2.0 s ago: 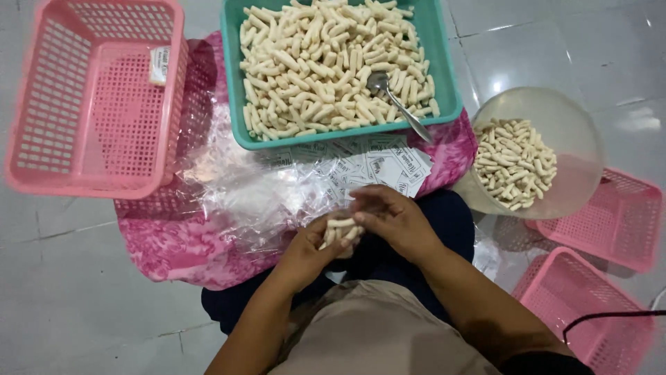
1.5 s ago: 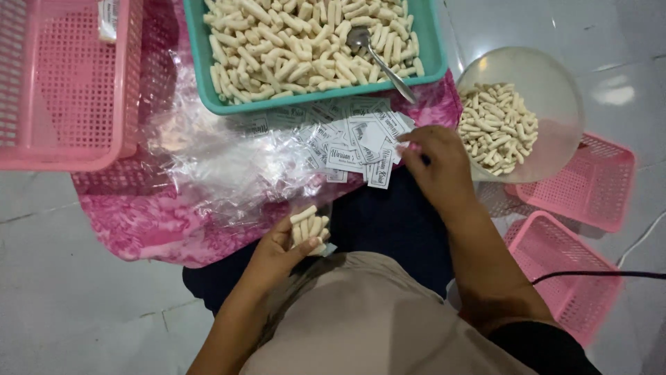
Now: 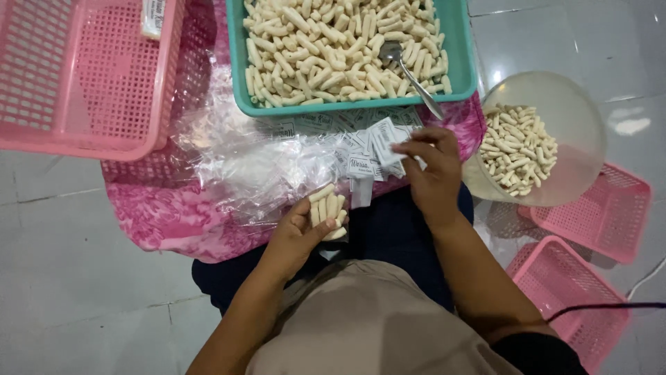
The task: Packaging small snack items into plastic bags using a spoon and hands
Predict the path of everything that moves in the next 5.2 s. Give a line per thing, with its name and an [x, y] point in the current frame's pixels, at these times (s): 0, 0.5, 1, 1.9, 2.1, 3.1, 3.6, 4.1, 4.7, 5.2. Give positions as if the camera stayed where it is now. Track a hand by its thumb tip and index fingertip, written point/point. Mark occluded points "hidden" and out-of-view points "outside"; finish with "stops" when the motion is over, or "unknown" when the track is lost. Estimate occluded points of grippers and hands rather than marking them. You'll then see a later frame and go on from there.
printed white paper label: [386, 142] [411, 162] [362, 179] [357, 214] [354, 212] [368, 206] [369, 205] [366, 204] [362, 205] [350, 206]
left hand: [333, 221]/[328, 191] [337, 241]/[329, 207] [330, 233]/[328, 195] [316, 205]/[328, 204] [319, 204]/[331, 204] [317, 220]/[307, 180] [331, 220]/[314, 180] [333, 219]/[318, 179] [318, 211]/[319, 186] [314, 208]/[319, 185]
right hand: [405, 151]/[395, 146] [422, 172]/[426, 166] [387, 175]/[376, 166] [376, 203]/[378, 184] [372, 204]/[380, 181] [372, 212]/[374, 165] [369, 210]/[377, 156] [366, 208]/[364, 166] [374, 210]/[381, 160] [366, 208]/[380, 149]

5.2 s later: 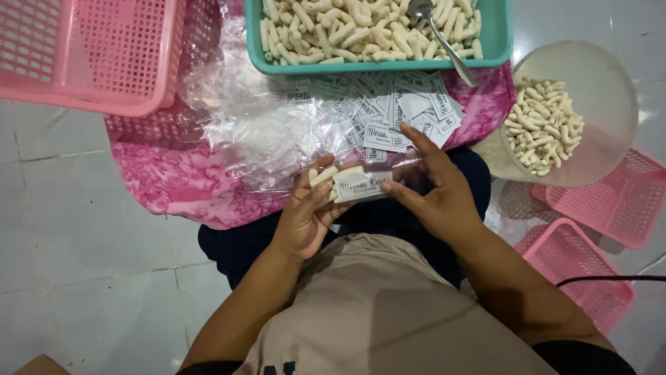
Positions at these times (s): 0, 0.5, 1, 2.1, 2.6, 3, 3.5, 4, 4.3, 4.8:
clear plastic snack bag: [352, 182] [352, 180] [352, 182] [352, 184] [347, 178] [353, 179] [353, 176] [350, 173] hidden outside
printed white paper label: [363, 184] [364, 180] [362, 183] [350, 188] [347, 182] [355, 180] [355, 180] [356, 175] hidden outside
left hand: [324, 184]/[330, 159] [331, 193]/[328, 158] [324, 188]/[331, 154] [340, 197]/[333, 166] [339, 191]/[330, 160] [347, 193]/[341, 164] [349, 187]/[339, 155] [350, 191]/[338, 160] outside outside
right hand: [382, 187]/[402, 123] [371, 196]/[395, 125] [376, 189]/[388, 128] [370, 184]/[388, 132] [390, 167]/[371, 147] [388, 165]/[368, 146] [372, 205]/[369, 137] [394, 173]/[364, 127] [404, 177]/[388, 144] [417, 160]/[405, 134]

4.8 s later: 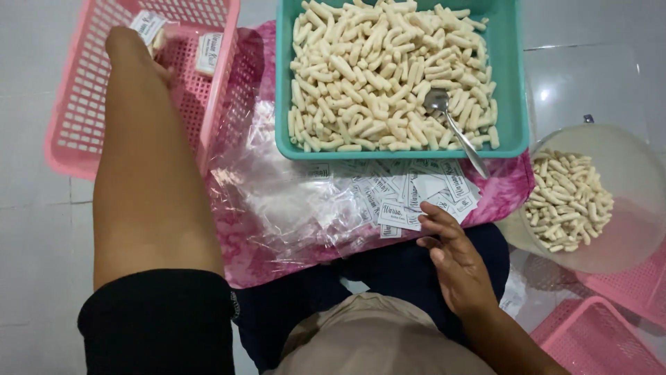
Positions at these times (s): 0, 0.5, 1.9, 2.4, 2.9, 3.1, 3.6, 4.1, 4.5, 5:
clear plastic snack bag: [148, 31] [179, 47] [167, 50] stops
printed white paper label: [147, 25] [176, 38] [165, 46] stops
clear plastic snack bag: hidden hidden [351, 206] [378, 202] [382, 217] [377, 233] [363, 230] stops
left hand: [126, 38]/[149, 26] [169, 62]/[145, 63] [190, 350]/[185, 343] unknown
right hand: [432, 254]/[421, 227] [425, 250]/[414, 225] [386, 194]/[382, 190] [417, 196]/[424, 176] [422, 212]/[436, 206] [414, 227]/[432, 226] [395, 238]/[392, 225] [397, 234]/[396, 226] [390, 241]/[384, 235] [381, 243]/[368, 241]

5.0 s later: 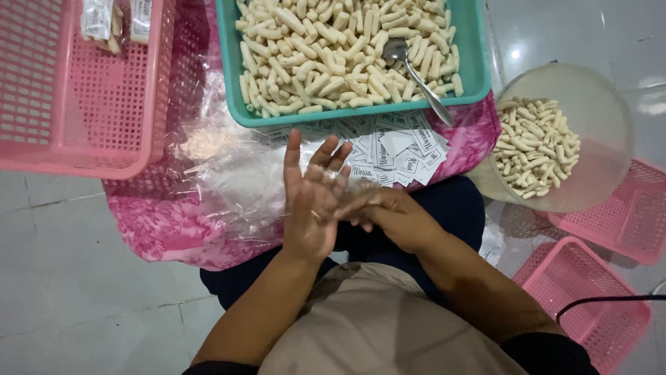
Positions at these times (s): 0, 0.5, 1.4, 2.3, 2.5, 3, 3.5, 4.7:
clear plastic snack bag: [331, 193] [318, 177] [216, 219] [233, 211] [236, 204] [245, 186] [262, 142] [290, 71]
metal spoon: [414, 77] [414, 77] [414, 77] [414, 77] [414, 77] [414, 77] [419, 78] [418, 22]
left hand: [308, 180]/[296, 132] [296, 153]/[289, 123] [181, 211]/[181, 193] [198, 196]/[198, 178] [203, 189]/[202, 171] [211, 169]/[212, 151] [214, 119]/[219, 101] [238, 52]/[244, 47]
right hand: [355, 205]/[342, 205] [353, 205]/[345, 195] [287, 214]/[277, 169] [354, 122]/[340, 109] [359, 117]/[340, 104] [373, 137]/[359, 120] [448, 108]/[437, 101] outside

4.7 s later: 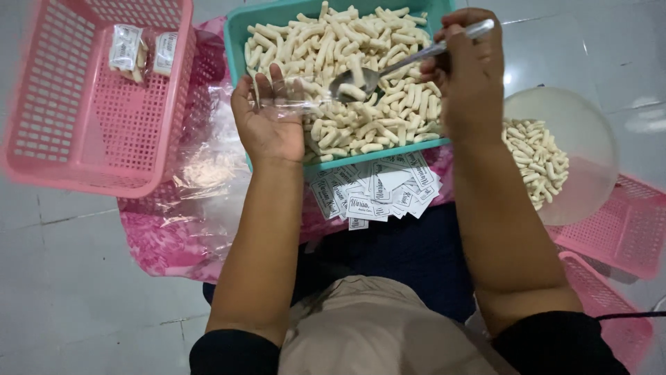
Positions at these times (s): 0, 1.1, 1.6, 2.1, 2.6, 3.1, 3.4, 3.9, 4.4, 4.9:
clear plastic snack bag: [289, 100] [289, 87] [295, 80] [293, 74] [291, 77] [290, 72] [305, 69] [292, 63] [292, 63] [303, 65]
metal spoon: [406, 61] [402, 76] [428, 34] [444, 25] [399, 70] [426, 28] [370, 34] [408, 62] [411, 54] [397, 5]
left hand: [242, 84]/[247, 79] [247, 77]/[250, 79] [250, 73]/[256, 76] [250, 69]/[257, 69] [243, 71]/[248, 71] [246, 70]/[252, 68] [257, 69]/[265, 68] [241, 68]/[248, 65] [240, 71]/[247, 67] [253, 72]/[264, 62]
right hand: [454, 33]/[452, 19] [429, 59]/[424, 50] [480, 9]/outside [486, 11]/outside [424, 49]/[418, 42] outside [394, 17]/outside [430, 39]/[420, 33] [452, 29]/[444, 24] outside

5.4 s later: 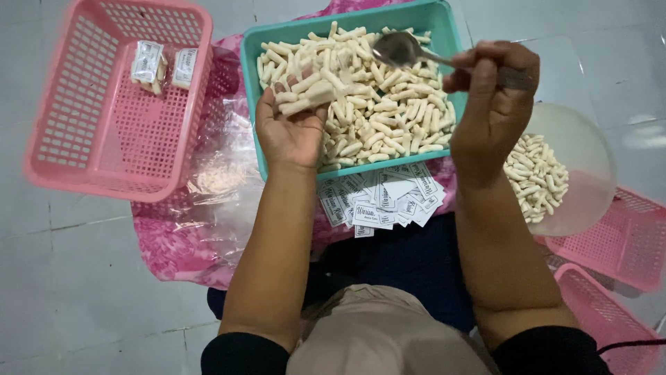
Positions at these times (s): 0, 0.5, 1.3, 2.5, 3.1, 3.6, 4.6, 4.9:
clear plastic snack bag: [312, 89] [329, 96] [352, 104] [354, 218] [355, 268] [352, 263] [345, 271] [346, 275]
metal spoon: [442, 61] [411, 113] hidden [414, 108] stops
left hand: [269, 92]/[288, 77] [285, 91]/[300, 93] [341, 140]/[343, 112] [342, 229]/[346, 208] [342, 266]/[349, 252] [336, 266]/[344, 249] [319, 277]/[355, 247] [308, 264]/[318, 237]
right hand: [475, 62]/[471, 51] [401, 129]/[413, 104] [376, 55]/[386, 56] [385, 217]/[382, 212] [375, 280]/[369, 264] [446, 296]/[491, 269] [378, 302]/[373, 294] [378, 303]/[360, 291]

